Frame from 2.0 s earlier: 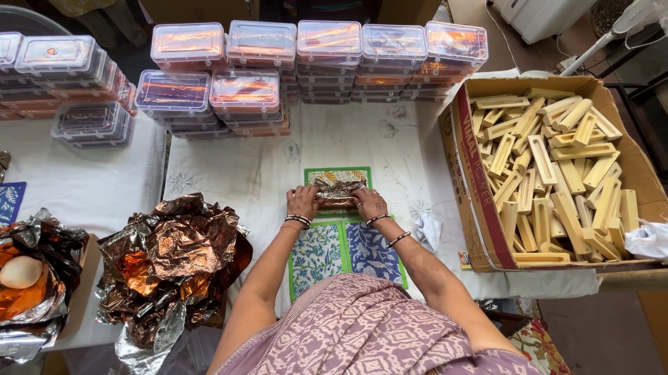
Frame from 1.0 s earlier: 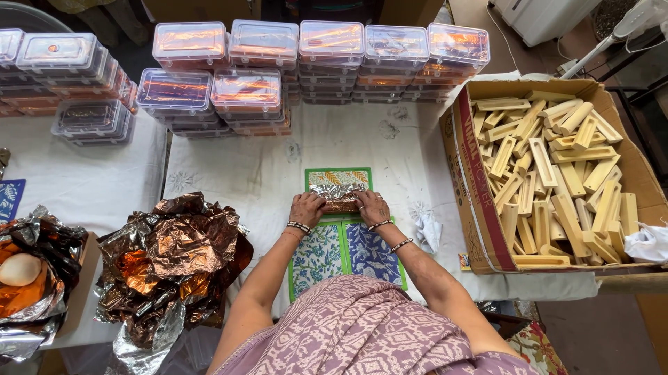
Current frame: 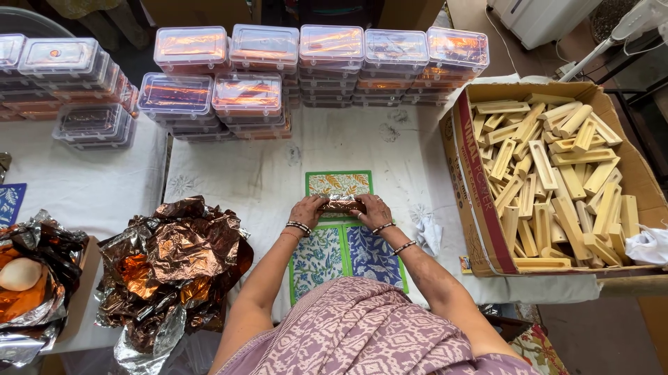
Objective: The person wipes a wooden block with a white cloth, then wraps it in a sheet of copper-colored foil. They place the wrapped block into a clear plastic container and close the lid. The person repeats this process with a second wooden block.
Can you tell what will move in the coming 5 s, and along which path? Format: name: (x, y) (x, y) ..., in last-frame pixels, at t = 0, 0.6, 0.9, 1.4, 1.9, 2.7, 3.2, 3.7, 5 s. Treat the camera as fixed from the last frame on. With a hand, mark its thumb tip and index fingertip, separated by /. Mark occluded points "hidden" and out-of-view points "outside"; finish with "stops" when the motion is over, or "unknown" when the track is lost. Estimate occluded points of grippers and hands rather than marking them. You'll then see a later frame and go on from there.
copper foil-wrapped block: (340, 204) (339, 205) (337, 207) (341, 182) (328, 184) (342, 197) (376, 183) (441, 151) (439, 160)
left hand: (320, 210)/(328, 198) (323, 204)/(325, 198) (322, 202)/(324, 197) (332, 195)/(329, 175) (333, 188)/(328, 180) (323, 196)/(321, 188) (324, 221)/(322, 218) (328, 232)/(328, 231) (319, 229)/(320, 228)
right hand: (351, 210)/(356, 195) (354, 203)/(355, 193) (354, 214)/(350, 199) (361, 188)/(350, 192) (345, 202)/(342, 183) (367, 202)/(359, 192) (391, 195)/(389, 186) (447, 162)/(452, 156) (490, 177)/(489, 174)

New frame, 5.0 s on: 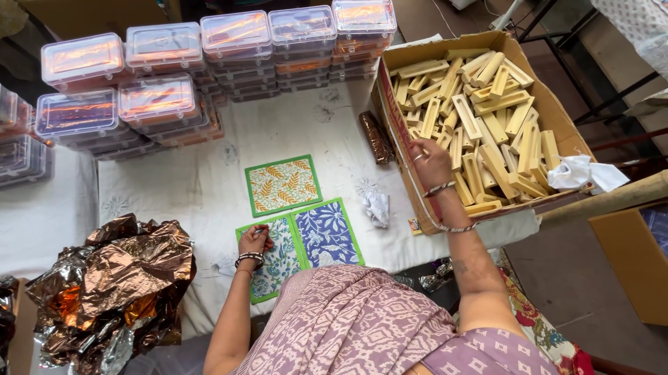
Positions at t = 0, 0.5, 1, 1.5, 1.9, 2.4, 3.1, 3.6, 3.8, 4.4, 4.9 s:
grooved wooden block: hidden hidden hidden hidden hidden hidden hidden hidden (430, 80) (286, 220) (265, 234)
grooved wooden block: hidden hidden hidden hidden (451, 117) (470, 134) hidden hidden hidden (341, 229) (293, 208)
left hand: (268, 229)/(269, 228) (271, 228)/(272, 227) (269, 232)/(270, 229) (271, 232)/(271, 229) (270, 232)/(271, 229) (270, 232)/(271, 230) (270, 231)/(271, 229) (270, 231)/(271, 229) (268, 231)/(269, 230) (290, 210)/(300, 212) (265, 227)/(270, 227)
right hand: (411, 146)/(411, 143) (423, 121)/(437, 118) (414, 127)/(424, 116) (420, 136)/(422, 126) (459, 112)/(457, 112) (496, 64)/(477, 83) (426, 100)/(420, 93) (428, 100)/(433, 95) (443, 90)/(451, 83) (309, 231)/(301, 235) (289, 244)/(268, 228)

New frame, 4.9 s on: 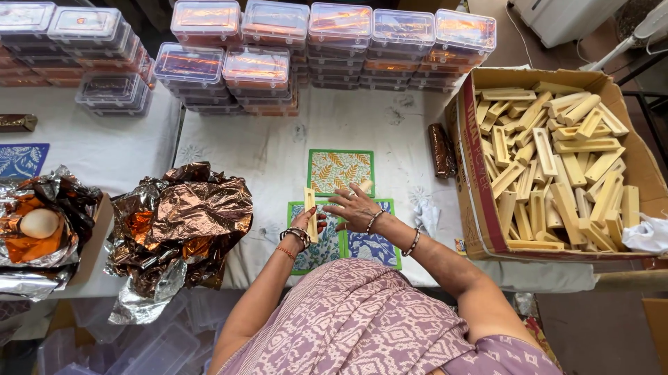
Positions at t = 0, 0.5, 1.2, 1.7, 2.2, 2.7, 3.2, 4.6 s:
small white cloth: (426, 216) (424, 212) (330, 204) (332, 190) (374, 136) (367, 133) (337, 137) (354, 154)
grooved wooden block: (311, 214) (308, 214) (344, 185) (342, 182) (336, 162) (358, 156) (352, 136) (347, 146)
grooved wooden block: (355, 194) (329, 196) stops
left hand: (314, 206)/(318, 208) (307, 208)/(309, 211) (318, 179)/(342, 179) (320, 180)/(333, 199) (331, 162)/(338, 159) (353, 164)/(359, 171) (339, 149)/(346, 155) (346, 161)/(345, 158)
right hand: (337, 228)/(323, 207) (414, 218)/(418, 205) (329, 197)/(322, 179) (326, 187)/(329, 175) (382, 132)/(382, 127) (377, 117)/(371, 123) (334, 152)/(328, 142) (350, 152)/(357, 141)

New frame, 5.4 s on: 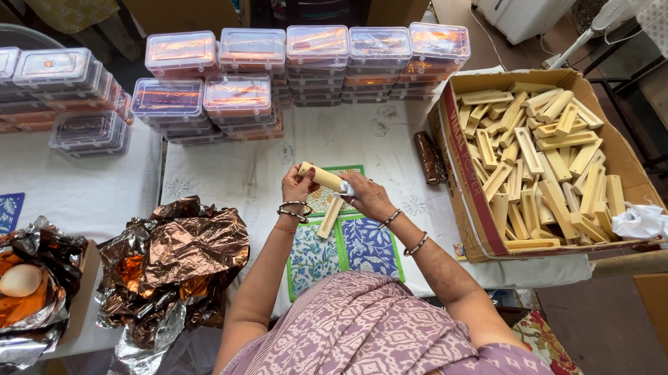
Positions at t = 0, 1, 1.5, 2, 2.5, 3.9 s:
small white cloth: (347, 189) (390, 202) (361, 185) (368, 191) (355, 181) (358, 182)
grooved wooden block: (323, 177) (297, 196) stops
grooved wooden block: (330, 217) (336, 204) (350, 202) (361, 187) (345, 169) (348, 169)
left hand: (312, 168)/(312, 165) (327, 217)/(322, 213) (351, 212)/(350, 213) (357, 210)/(348, 188) (334, 177)/(340, 188) (343, 186)/(343, 177)
right hand: (343, 200)/(340, 174) (395, 210)/(386, 199) (359, 182)/(362, 177) (365, 177)/(359, 178) (349, 176)/(357, 166) (359, 168)/(346, 175)

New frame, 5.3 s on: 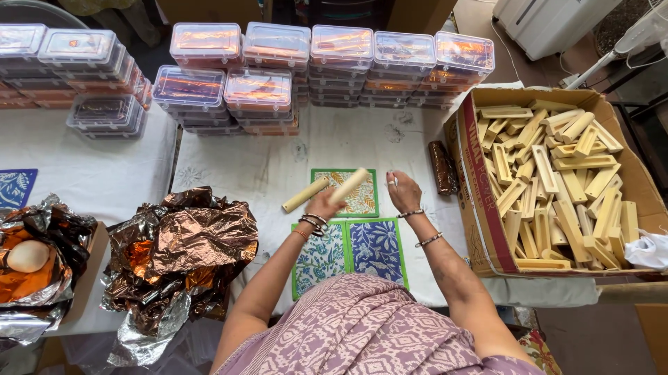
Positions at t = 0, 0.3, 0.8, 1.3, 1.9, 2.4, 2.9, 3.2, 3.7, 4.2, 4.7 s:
small white cloth: (392, 181) (397, 214) (393, 197) (382, 189) (415, 211) stops
grooved wooden block: (305, 195) (308, 189) (318, 193) (361, 203) (360, 186) (346, 189) (345, 189) (366, 212) (353, 231) (356, 226) (353, 231)
grooved wooden block: (348, 186) (314, 189) (325, 193) (367, 204) (373, 185) (356, 194) (353, 192) (370, 211) (352, 234) (354, 229) (352, 234)
left hand: (348, 204)/(341, 194) (308, 205)/(300, 193) (320, 207)/(309, 196) (359, 230)/(361, 205) (365, 204)/(354, 185) (342, 182)/(349, 178) (348, 188)/(354, 178) (332, 195)/(329, 185) (350, 240)/(348, 221) (341, 234)/(345, 219) (291, 226)/(293, 205)
right hand: (389, 172)/(392, 180) (391, 213)/(398, 202) (389, 196)/(392, 189) (379, 177)/(379, 177) (376, 190)/(375, 184) (363, 195)/(360, 183) (351, 208)/(351, 193) (365, 220)/(370, 207) (358, 236)/(355, 221) (367, 234)/(361, 220) (367, 236)/(359, 223)

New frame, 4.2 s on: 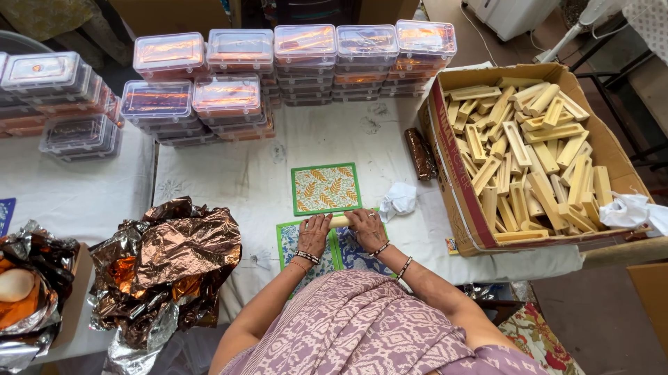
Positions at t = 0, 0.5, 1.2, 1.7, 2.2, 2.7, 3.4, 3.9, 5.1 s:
grooved wooden block: (339, 220) (337, 224) (336, 224) (337, 224) (337, 223) (339, 220) (376, 217) (378, 216) (335, 157)
grooved wooden block: (339, 223) (338, 228) (336, 228) (337, 229) (338, 227) (339, 224) (374, 220) (377, 219) (332, 159)
copper and silver foil sheet: (189, 246) (189, 246) (184, 247) (170, 238) (302, 170) (306, 173) (307, 175) (321, 179) (316, 192)
left hand: (328, 229)/(330, 214) (276, 227)/(276, 206) (215, 252)/(192, 233) (185, 252)/(176, 252) (282, 179)/(281, 170) (259, 213)/(246, 205) (311, 209)/(308, 196) (337, 207)/(333, 206) (334, 238)/(329, 216)
right hand: (352, 227)/(345, 214) (353, 228)/(344, 216) (351, 230)/(343, 216) (352, 230)/(343, 217) (354, 229)/(345, 214) (355, 226)/(345, 212) (390, 229)/(387, 213) (393, 228)/(390, 212) (344, 169)/(347, 159)

